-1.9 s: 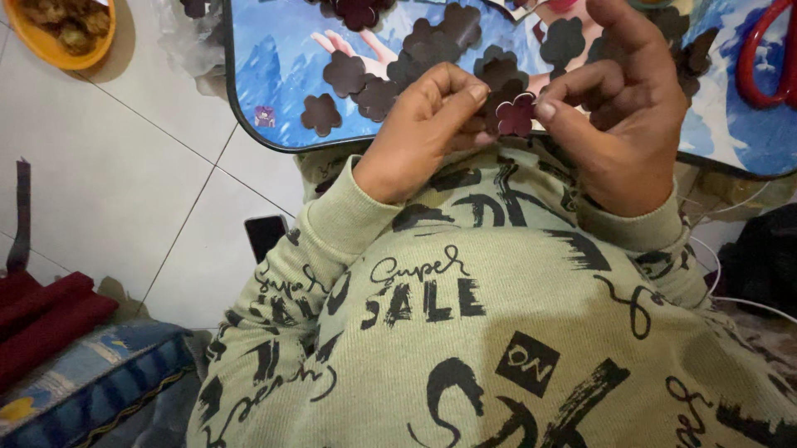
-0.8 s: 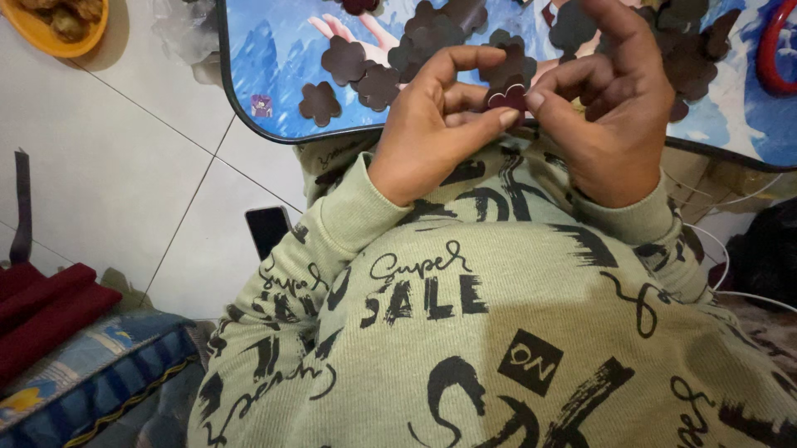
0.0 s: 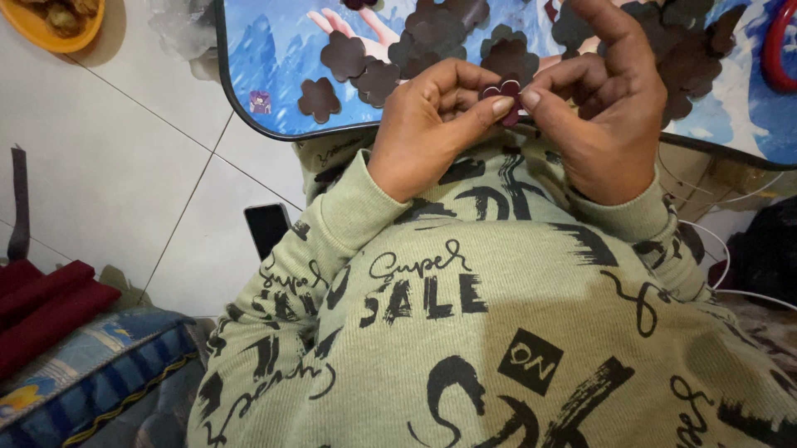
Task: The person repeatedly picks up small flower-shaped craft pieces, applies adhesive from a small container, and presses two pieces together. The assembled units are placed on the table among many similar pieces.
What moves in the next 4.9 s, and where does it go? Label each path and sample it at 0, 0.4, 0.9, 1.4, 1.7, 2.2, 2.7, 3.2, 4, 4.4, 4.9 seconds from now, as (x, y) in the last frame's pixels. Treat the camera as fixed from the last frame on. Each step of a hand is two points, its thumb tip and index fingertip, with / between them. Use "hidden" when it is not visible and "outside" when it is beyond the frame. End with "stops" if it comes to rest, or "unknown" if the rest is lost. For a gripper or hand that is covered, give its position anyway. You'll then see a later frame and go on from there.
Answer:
maroon flower cutout with white edge: (503, 100) (503, 98) (501, 104) (502, 107) (493, 115) (494, 117) (487, 118) (488, 116) (488, 121) (485, 99) (495, 108)
left hand: (499, 104)/(500, 83) (496, 102)/(499, 85) (491, 105)/(492, 72) (496, 109)/(495, 70) (494, 120)/(489, 72) (493, 121)/(487, 67) (491, 127)/(478, 76) (494, 127)/(477, 84) (449, 76)/(484, 69) (480, 99)/(485, 76) (488, 111)/(484, 76)
right hand: (532, 95)/(580, 8) (530, 93)/(574, 12) (552, 84)/(593, 11) (534, 103)/(571, 24) (535, 105)/(566, 29) (533, 106)/(568, 31) (522, 117)/(555, 39) (519, 116)/(553, 36) (522, 109)/(555, 29) (513, 117)/(558, 36) (517, 115)/(560, 28)

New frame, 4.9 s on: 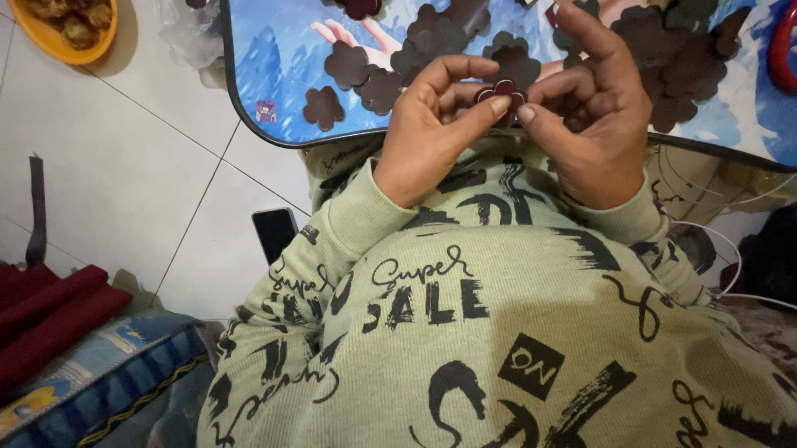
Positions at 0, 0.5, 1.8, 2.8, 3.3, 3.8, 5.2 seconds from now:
maroon flower cutout with white edge: (502, 101) (514, 106) outside hidden hidden hidden hidden
blue Frozen-print lap table: (517, 41) (517, 41) (517, 41) outside outside stops
right hand: (525, 109)/(569, 17) (509, 129)/(558, 20) (613, 29)/outside (794, 123)/outside outside outside outside

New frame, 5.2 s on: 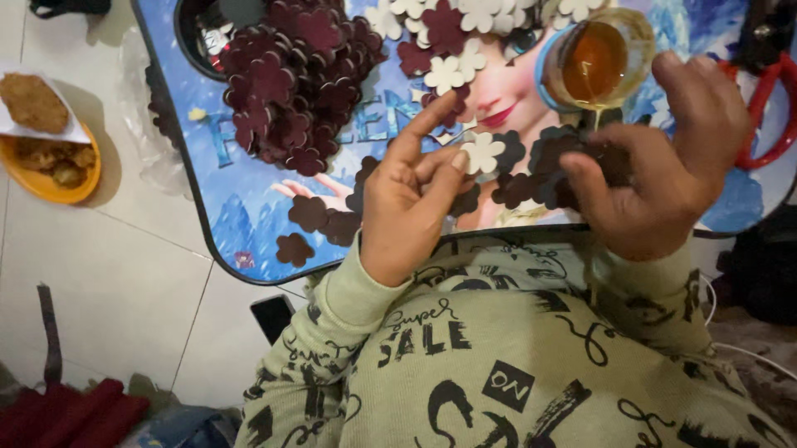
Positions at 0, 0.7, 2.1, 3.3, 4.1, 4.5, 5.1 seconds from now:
maroon flower cutout with white back: (483, 152) (498, 170) (536, 223) (502, 222) (516, 212) (583, 200) (669, 236)
left hand: (461, 159)/(447, 96) (477, 172)/(457, 99) (418, 195)/(407, 186) (468, 208)/(469, 194) (390, 180)/(381, 172) (450, 220)/(442, 205) (518, 215)/(528, 186)
right hand: (559, 158)/(600, 132) (523, 191)/(500, 171) (559, 217)/(580, 158) (519, 209)/(526, 145) (539, 203)/(564, 125) (609, 202)/(667, 118) (695, 232)/(691, 218)

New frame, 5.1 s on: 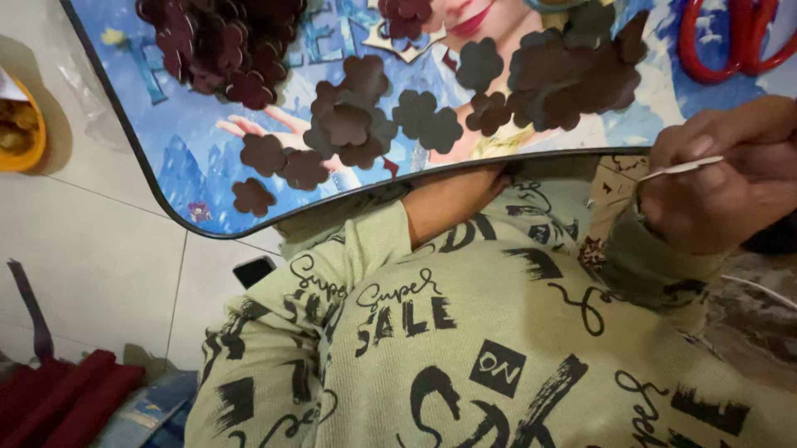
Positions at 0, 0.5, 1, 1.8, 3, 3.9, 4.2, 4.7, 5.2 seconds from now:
maroon flower cutout with white back: (682, 168) (678, 150) (677, 126) (622, 111) (553, 142) (467, 171) (457, 171) (449, 172) (445, 167)
dark grey flower cutout: hidden hidden (571, 167) (563, 124) (563, 124) hidden hidden hidden hidden
dark brown flower cutout: hidden hidden hidden hidden (517, 107) (447, 173) (444, 168) (444, 165) (441, 157)
left hand: (510, 158)/(520, 123) (485, 194)/(500, 170) (566, 183)/(593, 138) (529, 60)/(529, 46) (496, 106)/(487, 92) (435, 161)/(447, 122) (429, 160)/(440, 120) (421, 159)/(437, 122) (438, 175)/(426, 118)
right hand: (714, 161)/(710, 146) (705, 144)/(732, 114) (705, 128)/(753, 88) (650, 116)/(732, 53) (584, 139)/(656, 44) (487, 159)/(504, 67) (481, 157)/(503, 65) (474, 158)/(494, 69) (468, 159)/(489, 73)

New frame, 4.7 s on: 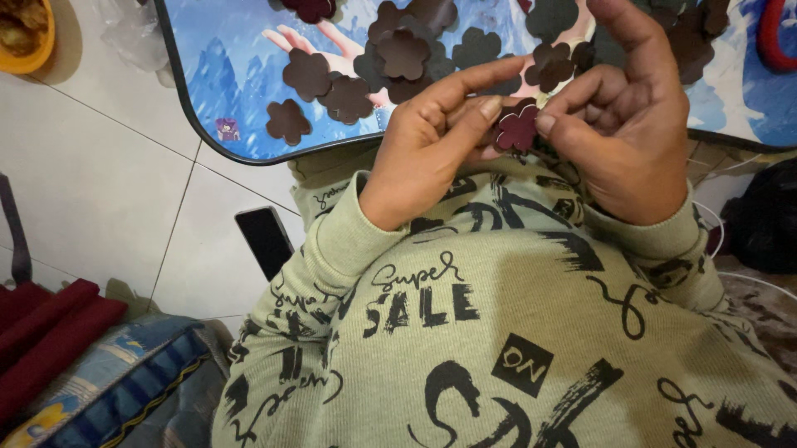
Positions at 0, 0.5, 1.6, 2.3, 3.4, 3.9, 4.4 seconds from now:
left hand: (491, 104)/(517, 62) (505, 130)/(502, 58) (506, 119)/(500, 56) (505, 116)/(504, 63) (500, 119)/(493, 63) stops
right hand: (548, 117)/(599, 6) (540, 117)/(593, 10) (537, 116)/(584, 13) (539, 113)/(584, 13) (568, 101)/(597, 12) (542, 123)/(581, 23) (545, 117)/(581, 22)

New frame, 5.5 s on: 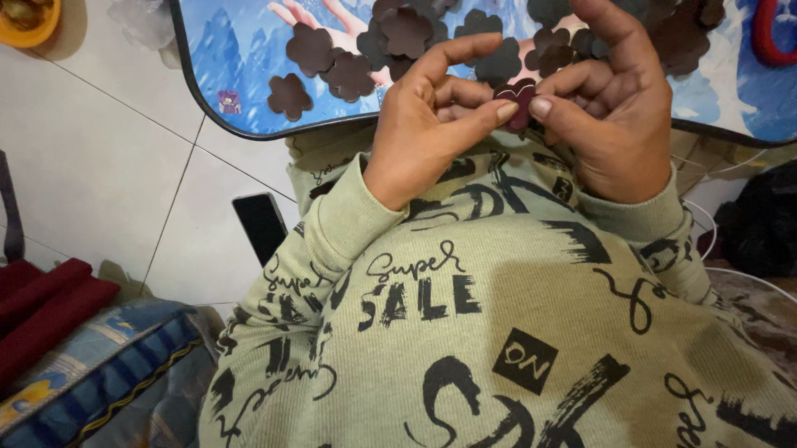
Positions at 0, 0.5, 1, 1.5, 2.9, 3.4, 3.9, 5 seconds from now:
left hand: (504, 111)/(492, 43) (508, 110)/(502, 43) (504, 104)/(500, 47) (505, 101)/(502, 48) outside unknown
right hand: (541, 101)/(582, 1) (540, 103)/(586, 7) (548, 97)/(587, 5) (547, 91)/(584, 2) (609, 55)/outside outside outside (648, 10)/outside

